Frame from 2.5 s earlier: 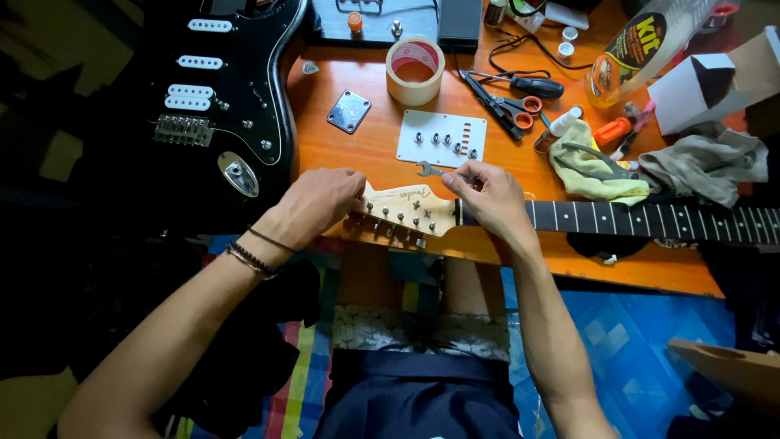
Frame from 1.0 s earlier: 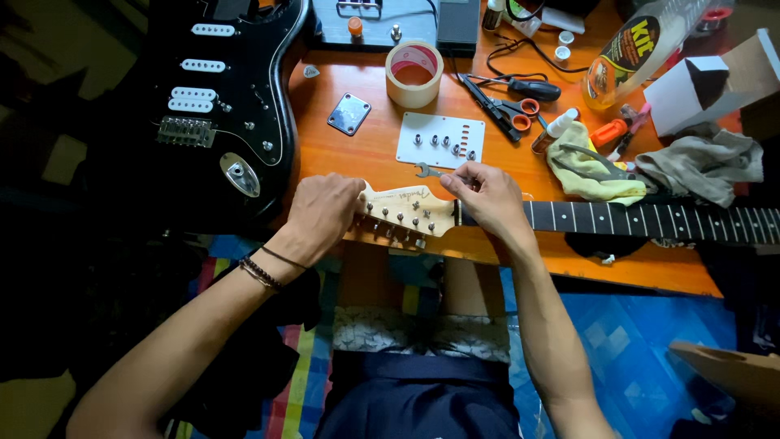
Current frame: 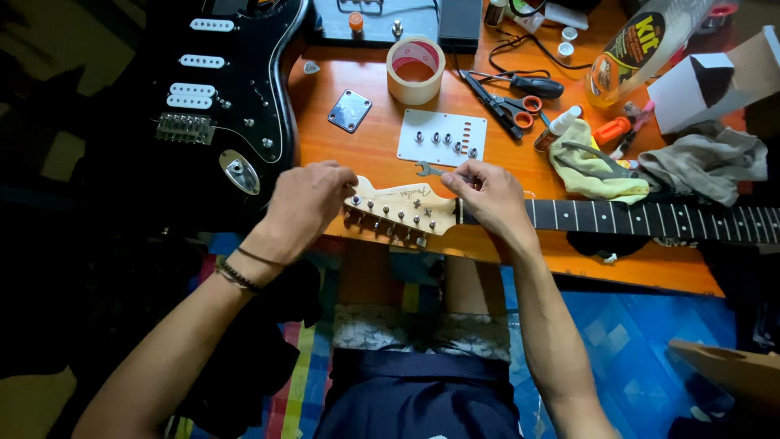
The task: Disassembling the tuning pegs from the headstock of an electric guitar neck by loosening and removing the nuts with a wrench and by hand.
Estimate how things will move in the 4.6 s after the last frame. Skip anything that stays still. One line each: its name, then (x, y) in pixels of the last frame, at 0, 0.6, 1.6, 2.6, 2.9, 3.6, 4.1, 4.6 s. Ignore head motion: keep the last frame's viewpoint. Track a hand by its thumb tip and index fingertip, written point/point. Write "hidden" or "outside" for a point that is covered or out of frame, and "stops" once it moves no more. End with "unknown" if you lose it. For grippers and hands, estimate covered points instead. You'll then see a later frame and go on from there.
silver combination wrench: (452, 177) (391, 133) (374, 134) (371, 135) (370, 135) (413, 176) (483, 213) (515, 240)
chrome tuning peg nut: (356, 200) (356, 200) (359, 199) (356, 201) (356, 198) (388, 221) (421, 241) (438, 249)
left hand: (349, 188)/(349, 189) (345, 215)/(334, 217) (348, 211)/(326, 208) (350, 198)/(326, 195) (351, 197)/(328, 190) (387, 223)/(352, 225) (393, 238)/(410, 238) (441, 255)/(431, 240)
right hand: (442, 177)/(453, 187) (369, 172)/(388, 165) (349, 156)/(371, 160) (349, 161)/(369, 166) (350, 161)/(371, 166) (393, 216)/(411, 207) (434, 233)/(470, 238) (447, 241)/(488, 266)

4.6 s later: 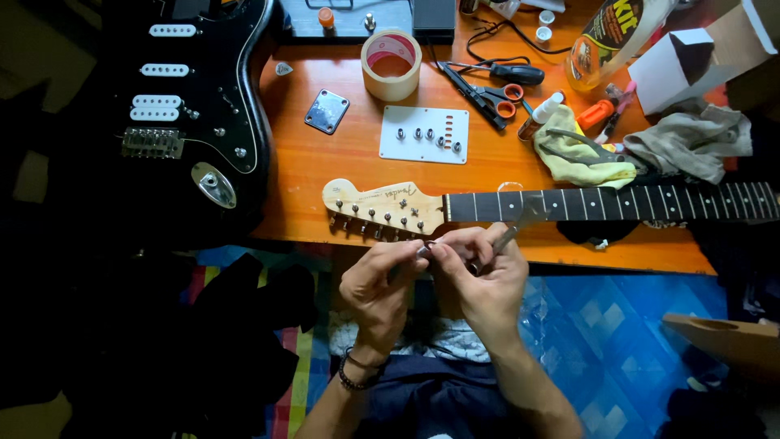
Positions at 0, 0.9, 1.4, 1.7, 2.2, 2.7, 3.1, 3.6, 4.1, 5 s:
silver combination wrench: (503, 238) (515, 255) (469, 223) (432, 228) (410, 130) (382, 101) (430, 83) (491, 125) (482, 136) (476, 136)
chrome tuning peg nut: (425, 251) (431, 273) (428, 274) (416, 286) (404, 219) (395, 169) (390, 137) stops
left hand: (428, 258)/(417, 245) (442, 280)/(437, 259) (426, 272)/(431, 278) (405, 273)/(406, 281) (341, 258)/(350, 248) (369, 318)/(367, 310) (365, 314)/(369, 302) (375, 308)/(375, 305) (372, 312)/(370, 308) (391, 315)/(397, 306)
right hand: (433, 244)/(477, 267) (437, 260)/(487, 278) (427, 278)/(465, 253) (414, 297)/(437, 255) (400, 183)/(422, 163) (396, 141)/(394, 123) (405, 118)/(427, 110) (491, 132)/(504, 147) (487, 137)/(493, 143) (498, 145)/(501, 145)

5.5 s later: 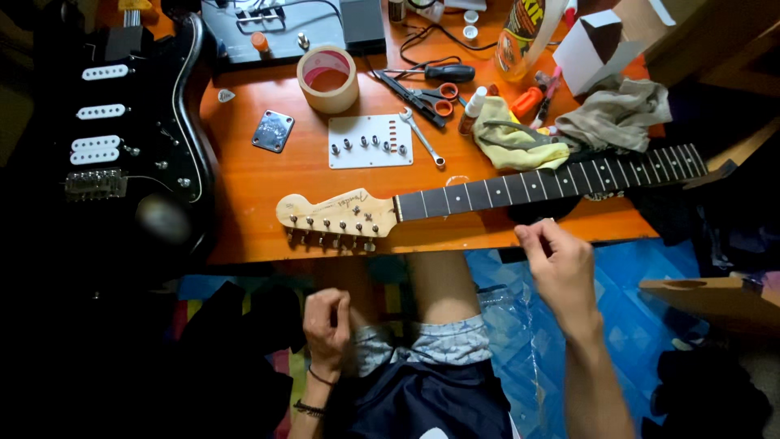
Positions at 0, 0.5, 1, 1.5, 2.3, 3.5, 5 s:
small blue brush: (463, 104) (463, 104) (463, 104) (470, 95) (482, 79) (389, 207) (396, 211)
left hand: (343, 299)/(346, 299) (347, 313)/(330, 320) (343, 287)/(336, 280) (352, 314)/(350, 310) (350, 302)/(338, 290) (272, 224)/(260, 202) (282, 211)/(282, 186)
right hand: (518, 232)/(520, 246) (556, 116)/(567, 134) (512, 86)/(511, 93) (464, 100)/(477, 99) (481, 98)/(495, 93) (386, 206)/(380, 209) (391, 208)/(385, 216)

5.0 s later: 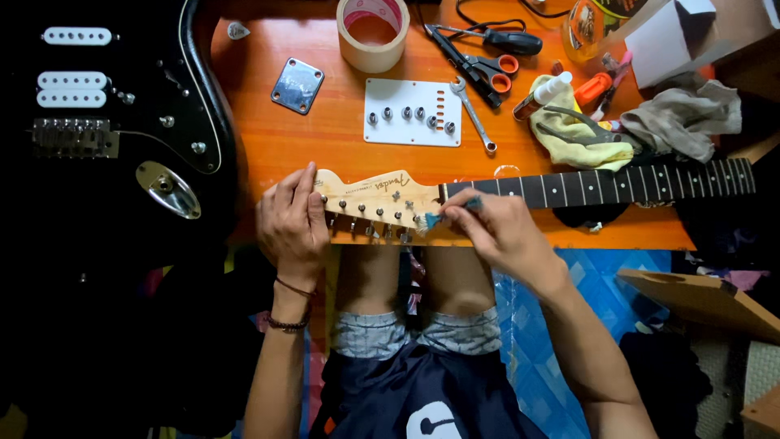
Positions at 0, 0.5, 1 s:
small blue brush: (452, 212) (441, 222) (431, 237)
right hand: (449, 209)/(440, 217) (441, 223)/(431, 225) (441, 240)/(431, 237)

